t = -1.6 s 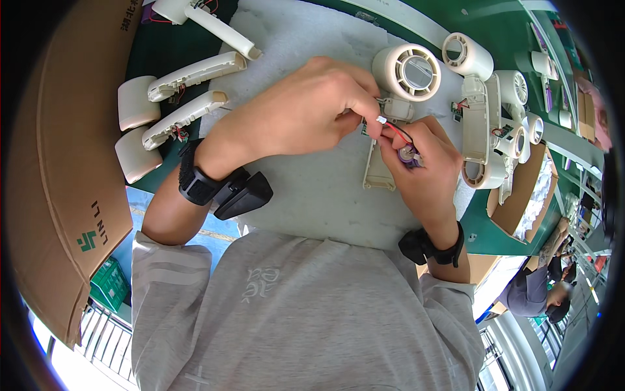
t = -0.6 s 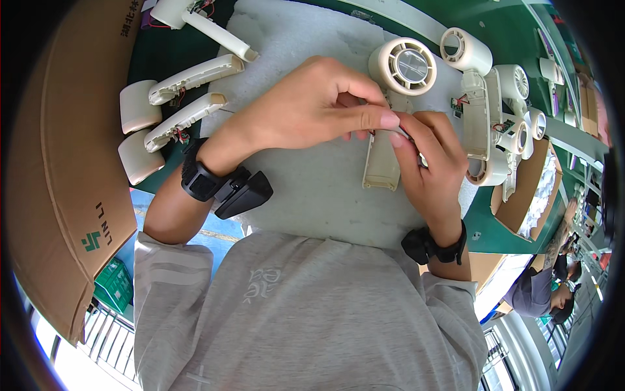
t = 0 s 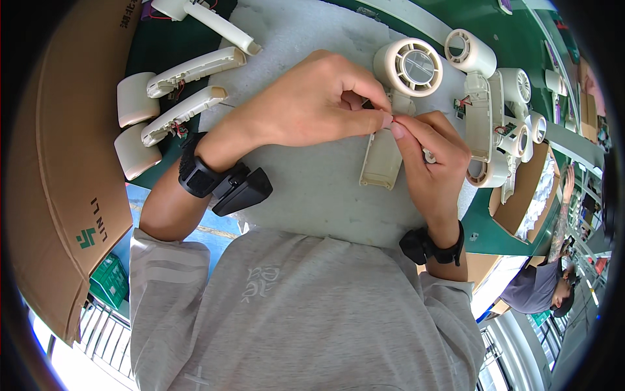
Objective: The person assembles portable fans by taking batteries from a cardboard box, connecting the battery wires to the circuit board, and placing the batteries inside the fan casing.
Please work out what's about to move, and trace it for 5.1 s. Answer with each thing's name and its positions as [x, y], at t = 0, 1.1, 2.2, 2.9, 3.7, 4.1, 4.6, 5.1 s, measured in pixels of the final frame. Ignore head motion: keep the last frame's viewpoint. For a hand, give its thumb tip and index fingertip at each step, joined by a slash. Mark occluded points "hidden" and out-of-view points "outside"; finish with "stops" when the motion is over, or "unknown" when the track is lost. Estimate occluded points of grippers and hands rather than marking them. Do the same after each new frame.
small green circuit board: hidden [378, 105] [401, 110] [405, 113] [395, 120] [397, 118] [396, 119] [400, 123]
left hand: [374, 124]/[381, 119] [367, 130]/[390, 104] [373, 116]/[396, 98] [379, 117]/[399, 104] [363, 119]/[390, 105] [370, 117]/[393, 105] [374, 114]/[398, 109] [373, 118]/[405, 119]
right hand: [395, 129]/[394, 117] [390, 135]/[393, 126] [395, 122]/[413, 98] [397, 122]/[412, 96] [398, 133]/[408, 115] [399, 130]/[410, 113] [401, 126]/[409, 108] [399, 156]/[419, 135]

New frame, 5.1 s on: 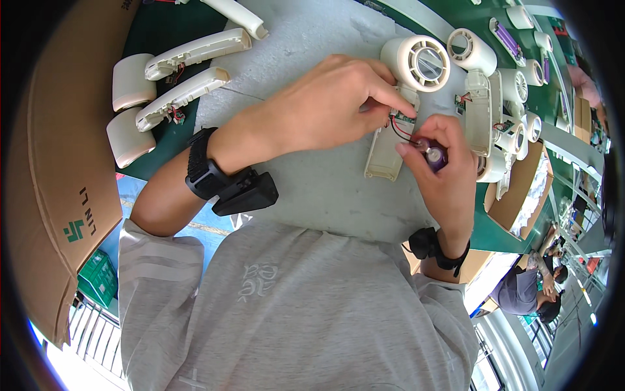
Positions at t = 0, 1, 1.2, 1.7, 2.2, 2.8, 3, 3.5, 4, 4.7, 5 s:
purple battery pack with wires: [433, 154] [407, 165] [408, 163] [400, 167] [398, 163] [399, 165] [404, 165] [413, 169] [401, 173] [416, 184] [429, 181]
small green circuit board: [403, 115] [394, 110] [398, 108] [388, 111] [385, 108] [384, 109] [386, 108] [394, 111] stops
left hand: [376, 110]/[408, 112] [379, 122]/[401, 111] [381, 121]/[405, 111] [366, 119]/[393, 109] [366, 118]/[391, 106] [363, 118]/[389, 106] [365, 117]/[390, 105] [371, 119]/[395, 108] [374, 116]/[400, 106] [375, 121]/[404, 107] [380, 123]/[406, 107]
right hand: [400, 149]/[421, 128] [420, 184]/[428, 173] [423, 181]/[428, 173] [414, 184]/[421, 176] [407, 184]/[414, 182] [409, 183]/[418, 180] [416, 177]/[423, 177] [516, 213]/[531, 202] [395, 196]/[400, 156] [424, 202]/[416, 134] [430, 229]/[416, 136]

